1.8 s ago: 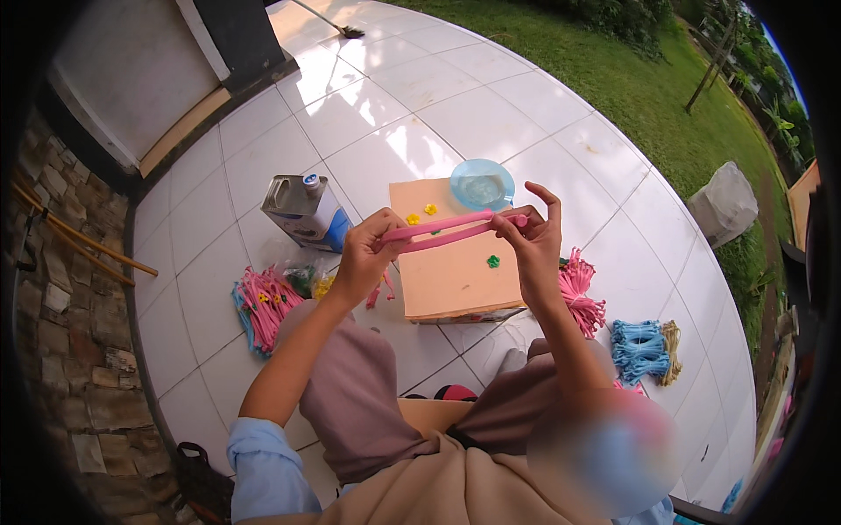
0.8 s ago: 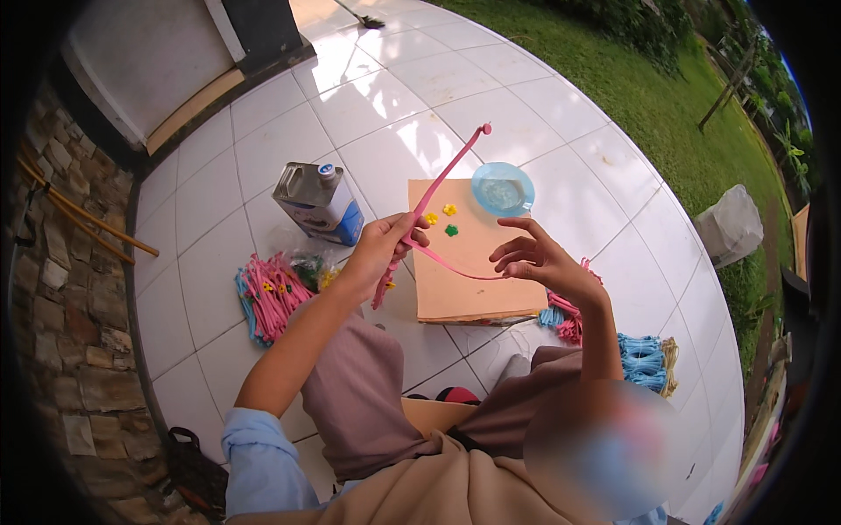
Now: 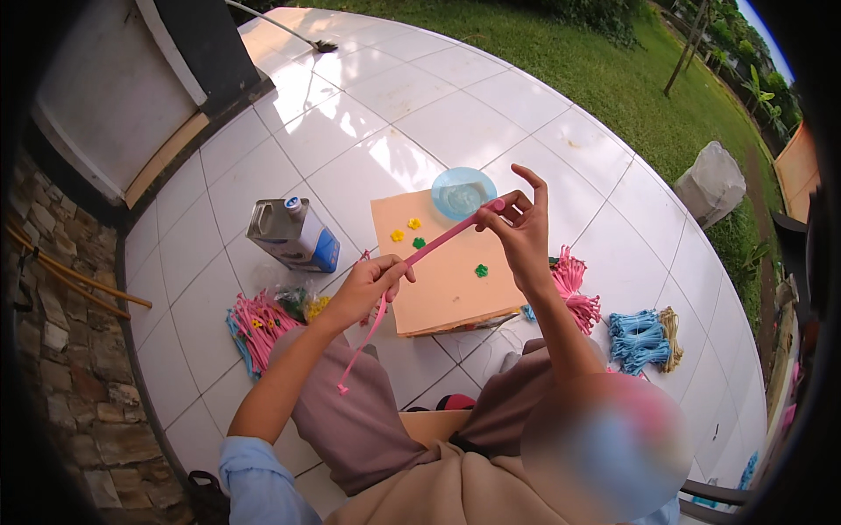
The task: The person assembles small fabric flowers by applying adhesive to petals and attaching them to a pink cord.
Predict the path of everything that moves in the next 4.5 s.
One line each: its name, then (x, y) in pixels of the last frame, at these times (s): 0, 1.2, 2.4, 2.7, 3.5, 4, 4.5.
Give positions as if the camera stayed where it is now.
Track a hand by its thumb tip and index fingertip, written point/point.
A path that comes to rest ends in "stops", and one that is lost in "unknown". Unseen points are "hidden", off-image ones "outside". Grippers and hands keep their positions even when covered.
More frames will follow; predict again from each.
pink sandal straps (first pair): (397, 269) (347, 292) (372, 254) (367, 256) (313, 256) (390, 268) (342, 268)
left hand: (402, 260)/(408, 282) (346, 264)/(341, 245) (374, 258)/(372, 251) (367, 253)/(365, 250) (308, 232)/(331, 231) (386, 261)/(393, 270) (333, 230)/(348, 245)
right hand: (482, 212)/(511, 170) (371, 283)/(362, 237) (374, 253)/(420, 192) (369, 246)/(413, 183) (407, 320)/(401, 274) (453, 211)/(442, 199) (451, 299)/(443, 292)

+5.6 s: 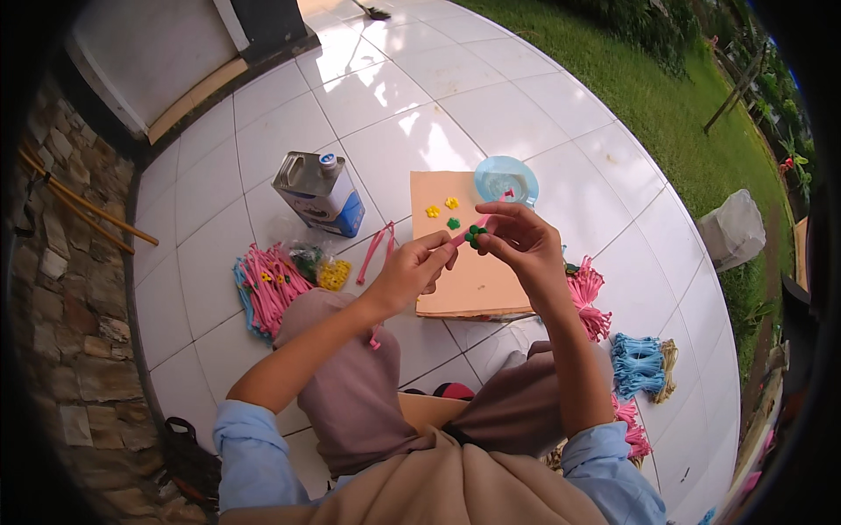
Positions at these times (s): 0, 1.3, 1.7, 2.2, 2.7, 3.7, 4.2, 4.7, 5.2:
pink sandal straps (first pair): (447, 245) (444, 264) (446, 259) (413, 254) (381, 258) (271, 238) (268, 292) (274, 286) (273, 285)
small green flower: (474, 236) (473, 253) (467, 250) (447, 243) (415, 241) (304, 266) (275, 273) (282, 278) (282, 278)
left hand: (451, 243)/(449, 264) (464, 263)/(466, 271) (455, 257)/(445, 264) (433, 247)/(427, 267) (401, 254)/(392, 257) (253, 223)/(248, 221) (243, 266)/(242, 262) (273, 287)/(246, 271) (304, 319)/(301, 313)
right hand: (481, 240)/(479, 213) (479, 254)/(497, 219) (468, 251)/(463, 229) (467, 232)/(461, 206) (416, 249)/(407, 210) (324, 264)/(318, 257) (291, 316)/(289, 311) (303, 289)/(303, 283) (318, 300)/(312, 288)

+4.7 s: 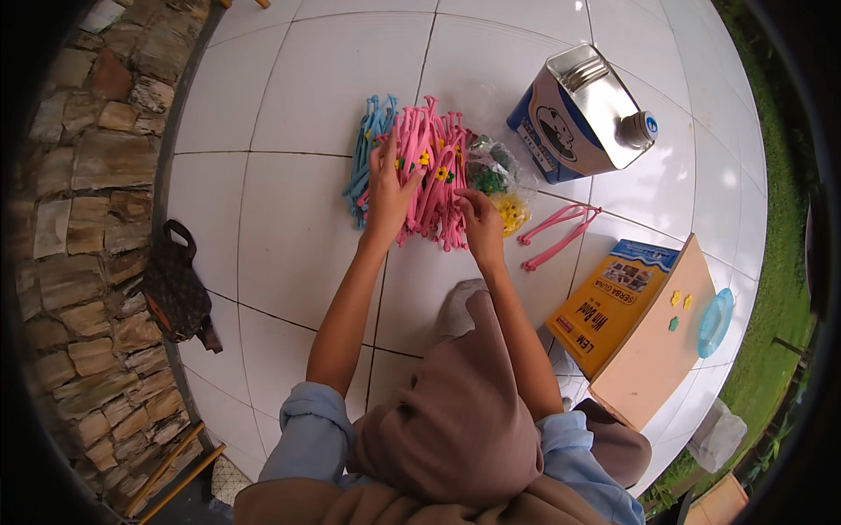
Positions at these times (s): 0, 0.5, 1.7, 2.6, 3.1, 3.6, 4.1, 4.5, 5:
pink sandal straps (second pair): (561, 231) (561, 231) (565, 228) (680, 446) (717, 393) (706, 405) (700, 397) (684, 395) (697, 379)
left hand: (418, 172)/(396, 128) (426, 231)/(428, 222) (538, 252)/(547, 230) (684, 410)/(701, 357) (708, 375)/(719, 355) (696, 357)/(685, 348) (697, 366)/(699, 343) (675, 378)/(677, 363) (688, 375)/(689, 359)
right hand: (455, 200)/(456, 189) (453, 212)/(458, 196) (541, 251)/(563, 245) (739, 428)/(768, 422) (756, 402)/(766, 363) (749, 412)/(779, 367) (754, 408)/(771, 370) (691, 392)/(701, 352) (725, 374)/(725, 354)

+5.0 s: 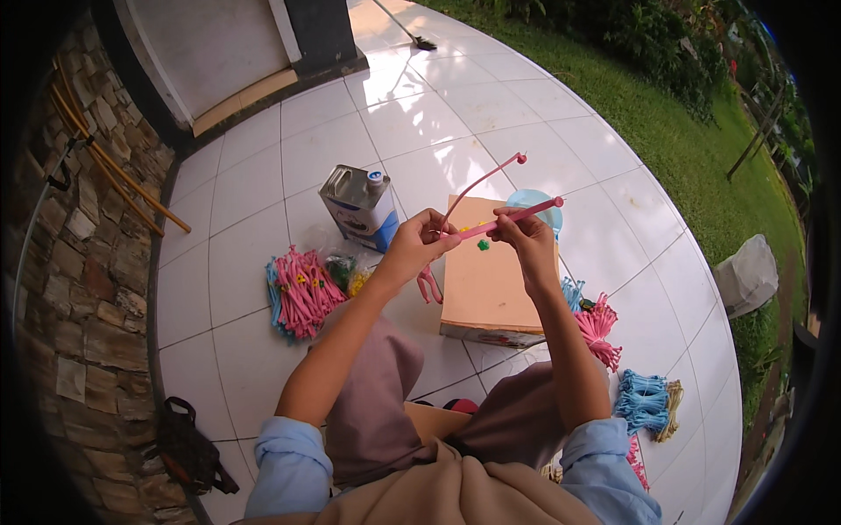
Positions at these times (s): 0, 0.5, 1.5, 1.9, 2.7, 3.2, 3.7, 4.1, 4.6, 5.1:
pink sandal straps (second pair): (443, 234) (412, 220) (428, 214) (429, 208) (415, 217) (419, 217) (433, 210) (446, 207) stops
small yellow flower: (464, 231) (464, 231) (465, 233) (468, 237) (467, 238) (470, 240) (478, 189) (477, 189) (471, 196) (468, 188)
left hand: (462, 243)/(443, 236) (427, 220)/(409, 226) (440, 209)/(421, 218) (441, 209)/(423, 216) (428, 211)/(408, 217) (434, 209)/(415, 218) (448, 208)/(428, 215) (458, 209)/(449, 215) (464, 209)/(458, 208) (463, 207)/(450, 217)
right hand: (504, 215)/(497, 211) (521, 206)/(525, 209) (474, 247)/(470, 234) (473, 239)/(475, 222) (475, 245)/(473, 228) (471, 252)/(469, 242) (484, 197)/(478, 192) (482, 198)/(481, 191) (478, 198)/(482, 193) (473, 194)/(479, 194)

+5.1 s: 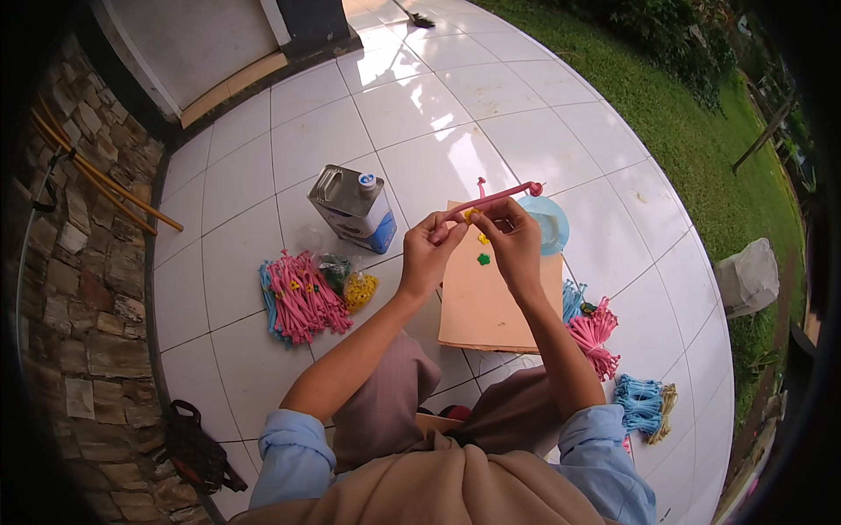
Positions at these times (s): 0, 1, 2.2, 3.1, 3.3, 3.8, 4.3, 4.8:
pink sandal straps (second pair): (444, 226) (450, 226) (435, 229) (462, 241) (462, 242) (448, 252) (438, 235) (429, 274)
small yellow flower: (469, 214) (472, 208) (458, 218) (471, 236) (470, 235) (469, 234) (449, 201) (436, 241)
left hand: (462, 226)/(448, 237) (467, 218)/(438, 242) (450, 223)/(423, 239) (473, 238)/(476, 236) (470, 238)/(472, 233) (460, 243)/(451, 230) (446, 235)/(429, 220) (405, 263)/(424, 240)
right hand: (475, 214)/(480, 212) (477, 208)/(506, 191) (464, 212)/(477, 188) (482, 242)/(501, 202) (478, 239)/(506, 201) (469, 238)/(499, 196) (471, 243)/(488, 205) (430, 263)/(446, 224)

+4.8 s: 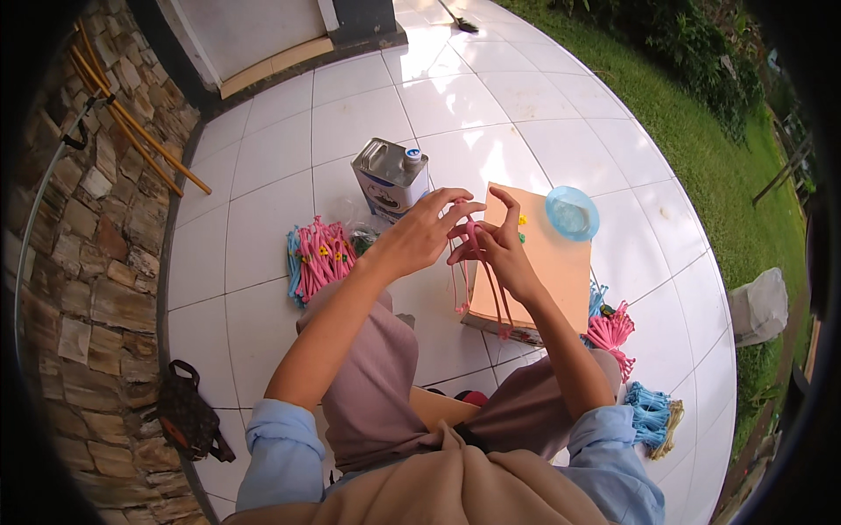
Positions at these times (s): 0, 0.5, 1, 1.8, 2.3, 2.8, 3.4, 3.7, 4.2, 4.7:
pink sandal straps (second pair): (473, 236) (454, 206) (445, 216) (469, 233) (458, 220) (464, 217) (486, 217) (485, 217) (485, 223) (484, 226)
small yellow flower: (482, 206) (466, 243) (449, 278) hidden hidden hidden hidden hidden hidden hidden
small green flower: (522, 238) (522, 238) (522, 238) (522, 238) (520, 237) (528, 195) (506, 198) (504, 198) (504, 203) (498, 212)
left hand: (451, 223)/(472, 200) (453, 211)/(453, 206) (444, 185)/(454, 202) (478, 225)/(488, 237) (464, 206)/(473, 225) (471, 204)/(480, 223) (488, 209)/(495, 222) (492, 210)/(498, 222) (495, 216)/(498, 233) (493, 222)/(493, 240)
right hand: (476, 224)/(491, 192) (504, 237)/(496, 204) (487, 241)/(481, 223) (522, 186)/(514, 183) (516, 244)/(518, 232) (531, 199)/(531, 194) (507, 199)/(528, 186) (506, 197)/(531, 189) (502, 201)/(531, 190) (500, 205)/(525, 179)

